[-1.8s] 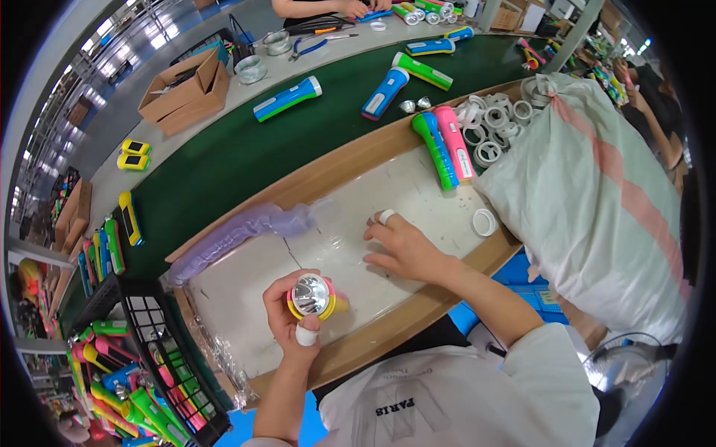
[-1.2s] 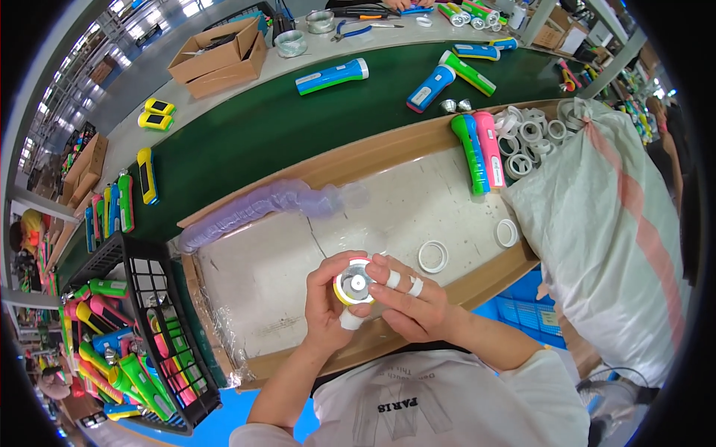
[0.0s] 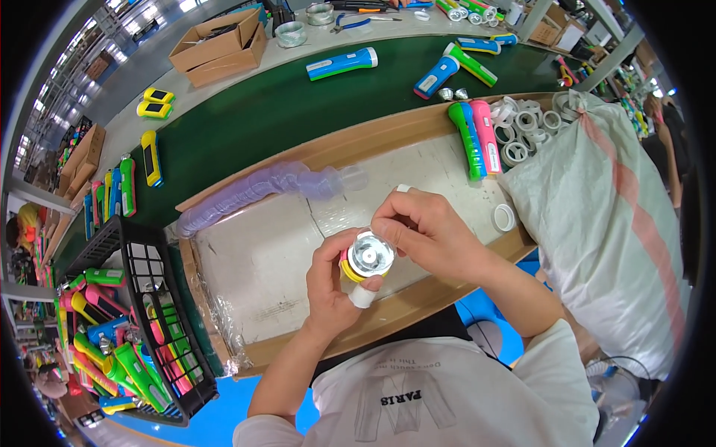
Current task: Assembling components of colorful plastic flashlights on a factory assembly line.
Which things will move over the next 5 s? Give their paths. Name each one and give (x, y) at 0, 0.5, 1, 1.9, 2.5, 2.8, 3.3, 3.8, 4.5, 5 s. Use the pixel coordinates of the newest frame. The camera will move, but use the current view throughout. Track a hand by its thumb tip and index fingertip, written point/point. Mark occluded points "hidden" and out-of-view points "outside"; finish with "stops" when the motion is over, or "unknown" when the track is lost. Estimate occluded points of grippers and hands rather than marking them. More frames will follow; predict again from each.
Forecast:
yellow and pink flashlight: (365, 260) (365, 260) (355, 260) (375, 258) (380, 265) (386, 261) (379, 260) (379, 235) (362, 194) (345, 162)
white plastic ring: hidden hidden (433, 239) (384, 254) (379, 270) (395, 264) (391, 260) (399, 232) (388, 161) (390, 107)
clear plastic lens: (373, 248) (370, 253) (361, 255) (389, 252) hidden hidden hidden hidden hidden hidden
left hand: (383, 281)/(350, 237) (390, 281)/(353, 236) (373, 274)/(344, 240) (380, 277)/(365, 228) (387, 284)/(401, 267) (393, 281)/(408, 263) (387, 277)/(404, 255) (381, 265)/(394, 229) (370, 212)/(353, 177) (386, 152)/(378, 140)
right hand: (380, 227)/(380, 231) (372, 236)/(376, 236) (426, 256)/(429, 229) (385, 293)/(396, 254) (403, 294)/(383, 247) (408, 291)/(396, 244) (407, 286)/(407, 245) (393, 262)/(405, 216) (397, 125)/(393, 141) (503, 143)/(506, 132)

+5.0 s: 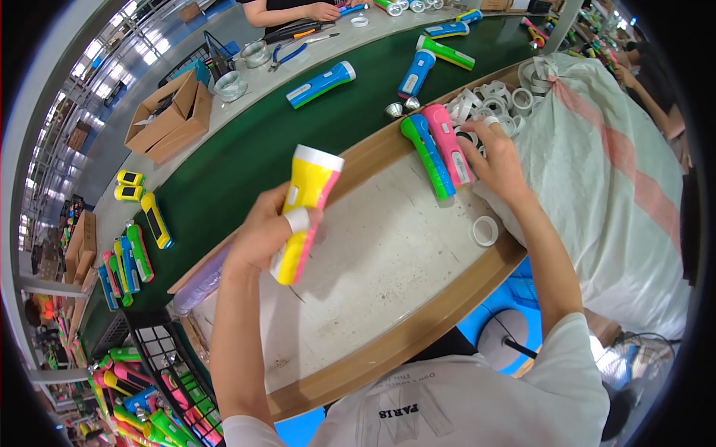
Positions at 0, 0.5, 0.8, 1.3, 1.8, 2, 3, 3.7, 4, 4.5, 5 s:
yellow and pink flashlight: (303, 215) (367, 279) (336, 214) (226, 117) stops
yellow and blue flashlight: (157, 220) (157, 220) (157, 220) (157, 220) (157, 220) (157, 220) (189, 189) (330, 292) (337, 310) (330, 307) (343, 316)
white plastic ring: (319, 158) (286, 128) (267, 112) (240, 90) stops
white plastic ring: hidden hidden hidden hidden hidden (394, 233) (389, 299) stops
left hand: (321, 214)/(317, 197) (385, 297)/(375, 261) (333, 227)/(328, 186) (317, 243)/(322, 223) (321, 257)/(314, 235) (328, 283)/(308, 263) (183, 224)/(184, 212) (338, 324)/(304, 285) (351, 346)/(317, 295) (334, 348)/(295, 302) (351, 351)/(308, 310)
right hand: (463, 148)/(463, 133) (369, 231)/(366, 230) (359, 226)/(348, 206) (561, 216)/(561, 189) (493, 144)/(495, 140) (401, 244)/(403, 221) (337, 268)/(334, 234) (312, 329)/(289, 304) (340, 392)/(296, 319) (354, 365)/(315, 331) (357, 347)/(333, 338)

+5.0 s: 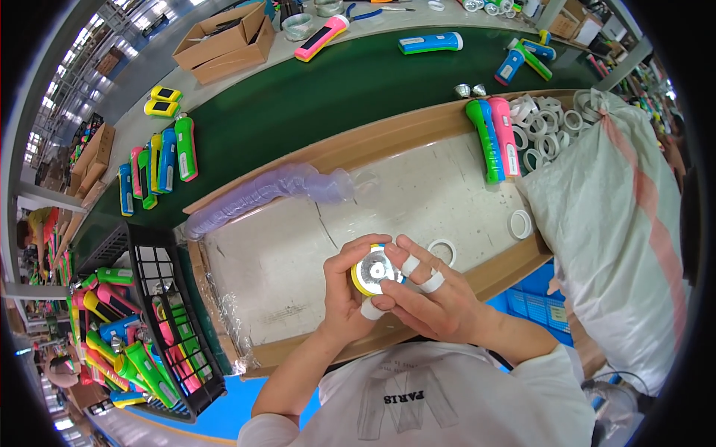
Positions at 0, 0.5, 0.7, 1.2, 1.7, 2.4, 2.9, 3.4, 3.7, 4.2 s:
yellow and blue flashlight: (375, 272) (376, 279) (368, 269) (369, 274) (383, 272) (382, 273) (377, 271) (376, 278) (380, 282) (383, 288)
white plastic ring: (441, 254) (441, 254) (441, 254) (441, 254) (440, 251) (438, 248) (395, 264) (396, 280) (398, 283) (399, 294)
clear plastic lens: (365, 182) (365, 182) (371, 181) (394, 195) (390, 272) (385, 275) (391, 270) (393, 285) (392, 289) hidden
left hand: (397, 301)/(363, 247) (391, 301)/(365, 251) (384, 294)/(355, 242) (376, 287)/(363, 246) (401, 298)/(365, 241) (398, 294)/(371, 247) (400, 285)/(371, 241) (389, 293)/(398, 270) (396, 298)/(401, 276) (399, 301)/(409, 288)
right hand: (395, 301)/(384, 282) (371, 193)/(371, 177) (378, 192)/(380, 179) (397, 186)/(397, 181) (383, 252)/(383, 250) (439, 273)/(440, 244) (393, 303)/(400, 262) (386, 321)/(406, 277) (387, 317)/(408, 278) (412, 316)/(390, 278)

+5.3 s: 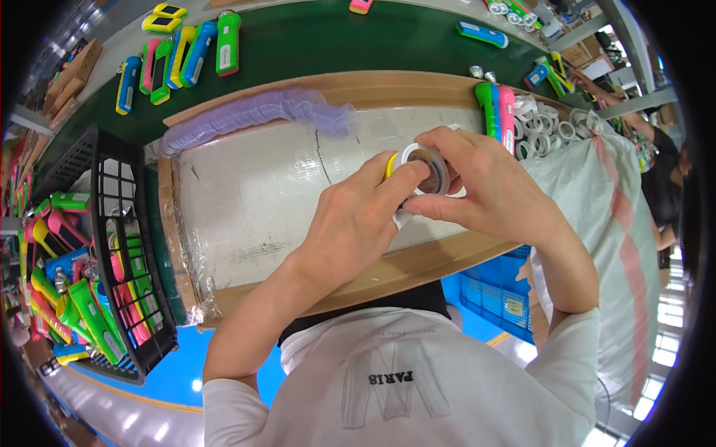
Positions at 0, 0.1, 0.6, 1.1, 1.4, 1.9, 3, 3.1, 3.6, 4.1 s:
yellow and blue flashlight: (395, 173) (393, 178) (399, 180) (382, 222) (386, 222) (379, 217) (381, 216) (380, 219) (381, 218) (384, 214)
white plastic ring: (423, 171) (422, 173) (425, 182) (430, 227) (433, 237) (422, 228) (427, 223) (420, 234) (421, 243) (421, 227)
left hand: (384, 208)/(413, 172) (383, 207)/(413, 174) (385, 210)/(419, 185) (432, 256)/(429, 240) (424, 254)/(431, 245) (411, 246)/(422, 234) (414, 242)/(421, 233) (414, 249)/(423, 240) (418, 257)/(429, 249) (421, 251)/(430, 241)
right hand: (414, 207)/(429, 160) (415, 208)/(427, 161) (418, 214)/(425, 165) (443, 253)/(418, 208) (437, 262)/(431, 205) (431, 255)/(418, 201) (425, 256)/(418, 189) (432, 259)/(413, 205) (438, 259)/(420, 212) (429, 241)/(423, 194)

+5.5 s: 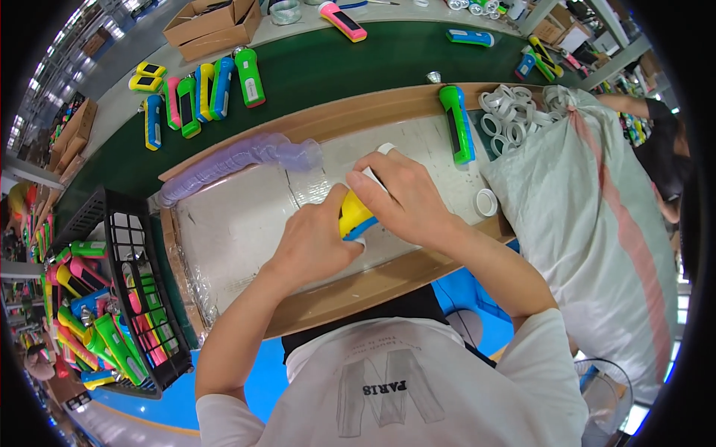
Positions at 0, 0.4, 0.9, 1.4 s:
yellow and blue flashlight: (355, 216) (355, 296) (339, 244) (323, 259)
white plastic ring: (373, 179) (410, 187) (356, 190) (356, 190)
clear plastic lens: hidden (388, 267) (351, 229) (338, 248)
left hand: (347, 243)/(343, 208) (359, 343)/(373, 311) (353, 281)/(353, 235) (341, 283)/(328, 246)
right hand: (363, 181)/(362, 180) (426, 180)/(375, 162) (362, 257)/(338, 199) (344, 291)/(330, 256)

